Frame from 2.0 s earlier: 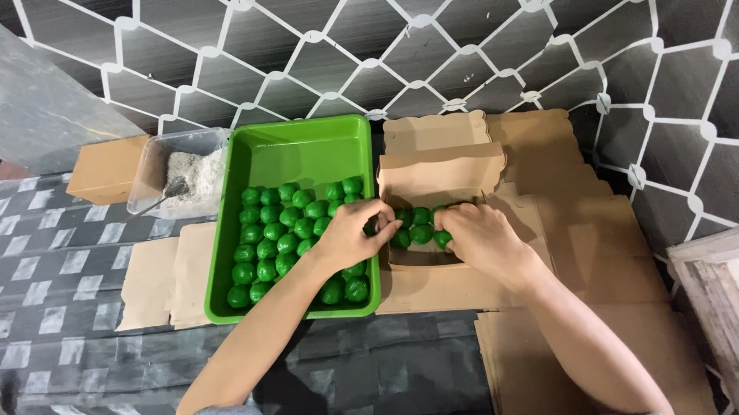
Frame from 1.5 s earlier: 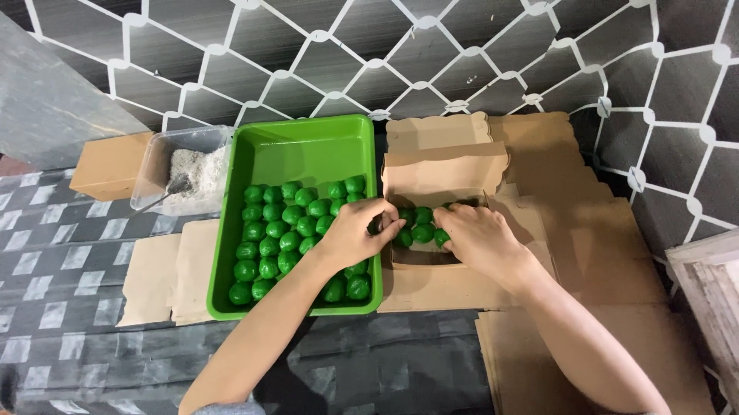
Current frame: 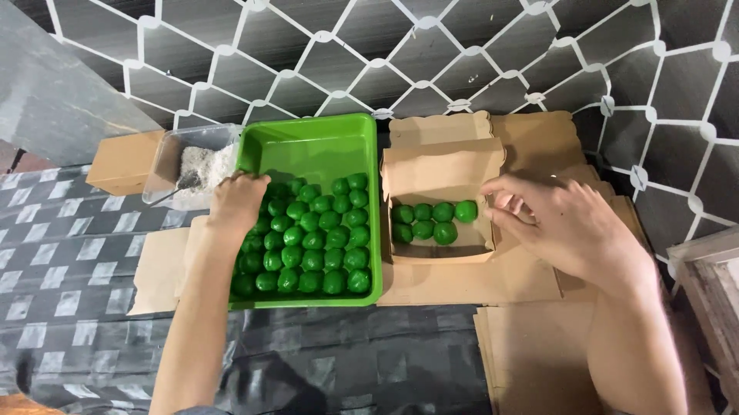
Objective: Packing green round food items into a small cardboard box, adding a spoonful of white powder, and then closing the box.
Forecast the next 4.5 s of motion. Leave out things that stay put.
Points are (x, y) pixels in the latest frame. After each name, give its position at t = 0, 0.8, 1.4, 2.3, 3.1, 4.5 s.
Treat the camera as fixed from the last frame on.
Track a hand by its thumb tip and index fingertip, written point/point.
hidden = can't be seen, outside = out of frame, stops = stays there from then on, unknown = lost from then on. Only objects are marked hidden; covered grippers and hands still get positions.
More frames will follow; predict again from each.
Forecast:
small cardboard box with hinged lid: (441, 212) (441, 212) (441, 212) (441, 212) (439, 211) (439, 230)
green round food ball: (261, 189) (401, 214) (461, 224) hidden (467, 231) (467, 231)
left hand: (238, 206)/(267, 183) (404, 236)/(405, 207) (427, 237)/(431, 223) (432, 243)/(435, 231) (482, 288)/(462, 252) (460, 282)/(463, 266)
right hand: (492, 219)/(486, 191) (442, 239)/(409, 207) (474, 237)/(464, 221) (472, 239)/(465, 221) (496, 194)/(506, 182) (446, 199)/(474, 171)

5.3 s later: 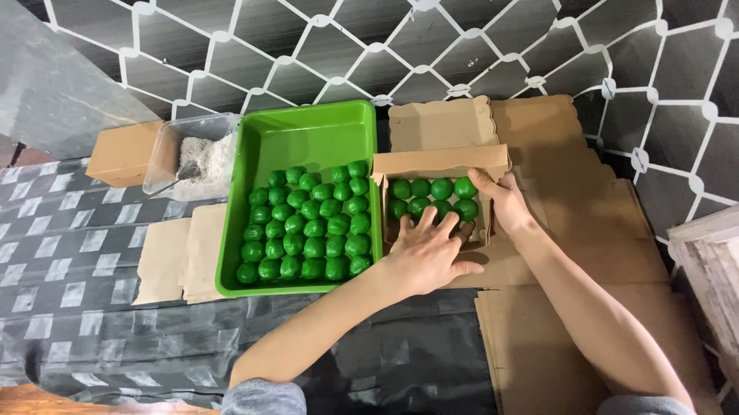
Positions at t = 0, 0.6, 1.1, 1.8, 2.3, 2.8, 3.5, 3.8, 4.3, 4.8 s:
metal spoon: (178, 178) (178, 178) (178, 178) (186, 172) (182, 152) (188, 164) (192, 161) (193, 164) (192, 169) (184, 164)
left hand: (481, 268)/(447, 252) (486, 258)/(466, 223) (271, 173)/(286, 180) (170, 181)/(171, 175) (162, 169)/(168, 166) (166, 175)/(170, 174) (177, 173)/(177, 170) (190, 167)/(187, 170) (189, 177)/(196, 165) (172, 178)/(180, 173)
right hand: (449, 160)/(457, 176) (442, 153)/(464, 183) (449, 147)/(465, 168) (453, 154)/(469, 178) (452, 158)/(471, 179) (456, 162)/(471, 180) (456, 166)/(466, 187) (456, 165)/(470, 190) (458, 165)/(470, 186) (459, 165)/(471, 178)

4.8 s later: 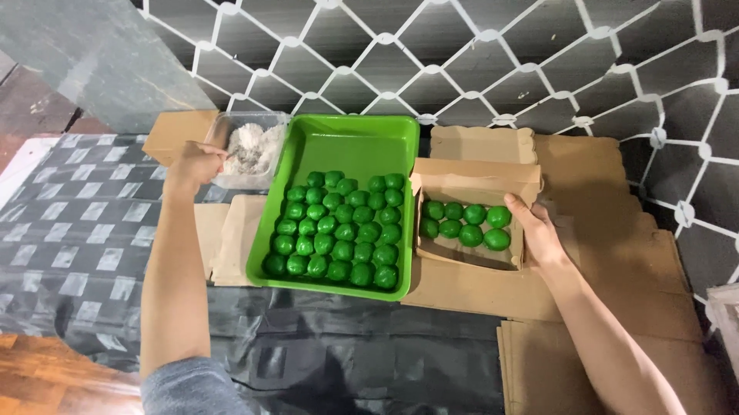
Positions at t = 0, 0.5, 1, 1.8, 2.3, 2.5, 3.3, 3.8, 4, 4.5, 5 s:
metal spoon: (232, 154) (224, 170) (226, 168) (218, 164) (224, 167) (250, 168) (426, 216) (454, 239) (461, 243) (470, 250) (463, 248)
left hand: (220, 166)/(228, 162) (211, 181)/(210, 175) (216, 175)/(216, 184) (203, 173)/(208, 184) (206, 174)/(211, 191) (236, 173)/(237, 190) (399, 218)/(395, 233) (425, 240)/(416, 251) (431, 246)/(422, 253) (433, 255)/(436, 255) (422, 252)/(427, 255)
right hand: (503, 194)/(511, 208) (491, 183)/(503, 197) (507, 191)/(518, 206) (507, 193)/(517, 213) (501, 191)/(511, 211) (503, 190)/(514, 208) (495, 187)/(496, 198) (492, 184)/(506, 196) (490, 177)/(497, 188) (493, 188)/(495, 199) (489, 187)/(496, 199)

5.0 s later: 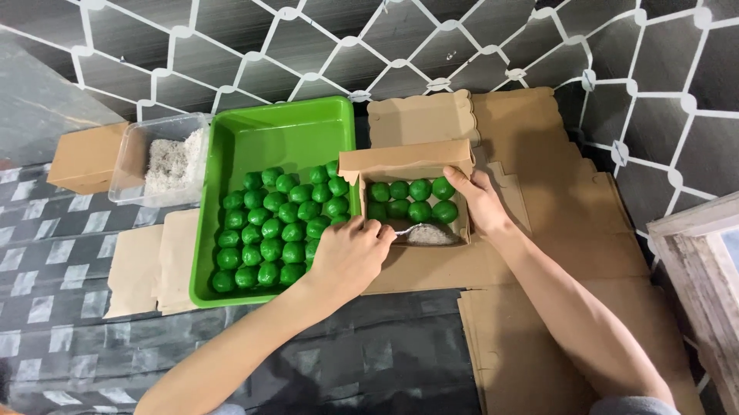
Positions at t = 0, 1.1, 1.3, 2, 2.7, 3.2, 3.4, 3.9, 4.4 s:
metal spoon: (409, 231) (374, 231) (374, 232) (375, 233) (315, 244) (132, 156) (132, 156) (169, 167) (155, 168)
left hand: (370, 241)/(376, 243) (342, 237)/(342, 256) (338, 241)/(340, 253) (336, 249)/(337, 252) (280, 250)/(288, 269) (102, 175)/(111, 172) (137, 170)/(117, 189) (162, 169)/(166, 169) (131, 181)/(149, 173)
right hand: (425, 161)/(437, 172) (428, 155)/(441, 161) (440, 158)/(452, 163) (429, 158)/(442, 164) (422, 164)/(440, 174) (445, 166)/(452, 166) (445, 164)/(447, 164) (434, 162)/(450, 177) (446, 159)/(454, 169)

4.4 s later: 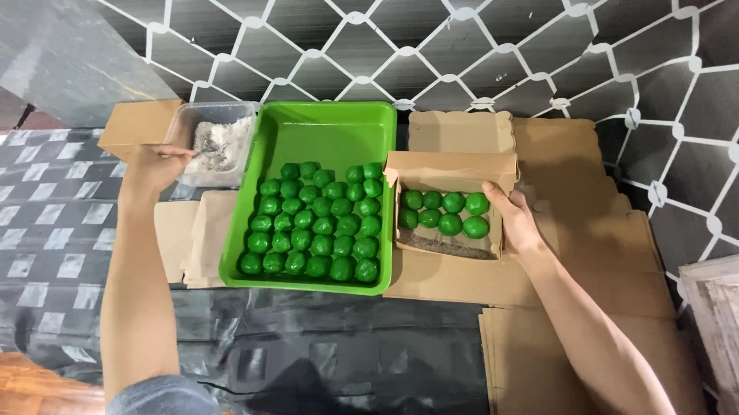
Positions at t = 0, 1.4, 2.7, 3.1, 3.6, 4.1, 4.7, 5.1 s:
small cardboard box with hinged lid: (449, 207) (448, 209) (446, 219) (446, 218) (448, 221) stops
metal spoon: (202, 151) (285, 186) (449, 242) (451, 242) (415, 241) (417, 241) (424, 245) (434, 244)
left hand: (179, 160)/(196, 155) (254, 201)/(265, 210) (413, 255)/(422, 249) (415, 256)/(425, 252) (375, 250)/(384, 249) (391, 236)/(391, 246) (389, 243)/(393, 242) (393, 245)/(405, 244)
right hand: (486, 181)/(490, 192) (477, 180)/(486, 196) (488, 198)/(497, 193) (482, 192)/(487, 191) (480, 192)/(487, 186) (494, 201)/(500, 199) stops

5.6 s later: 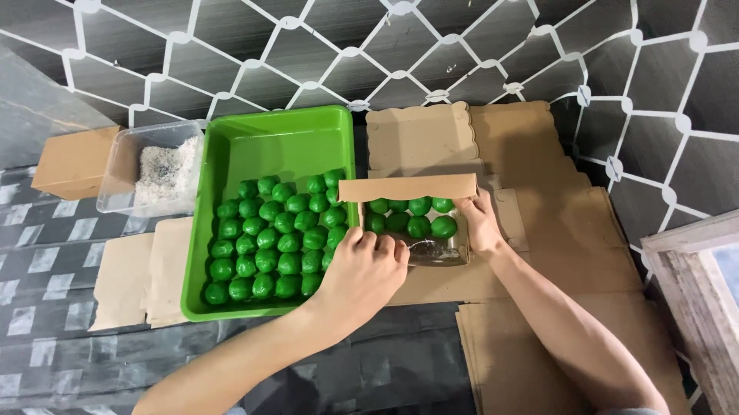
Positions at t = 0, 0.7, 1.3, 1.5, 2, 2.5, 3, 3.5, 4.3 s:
small cardboard box with hinged lid: (411, 220) (418, 207) stops
metal spoon: (417, 243) (402, 242) (396, 244) (396, 244) (397, 245) (393, 245) (395, 245) (393, 244) (405, 248)
left hand: (378, 252)/(388, 258) (364, 259)/(371, 263) (356, 260)/(361, 270) (356, 261)/(361, 269) (358, 263)/(364, 267) (361, 263)/(363, 271) (359, 264)/(362, 271) (356, 264)/(364, 261) (371, 263)/(379, 261)
right hand: (447, 193)/(445, 193) (451, 206)/(487, 155) (450, 242)/(448, 243) (451, 241)/(449, 241) (442, 243)/(428, 233) (430, 234)/(400, 230) (435, 235)/(401, 235) (467, 192)/(490, 172) (457, 184)/(451, 191)

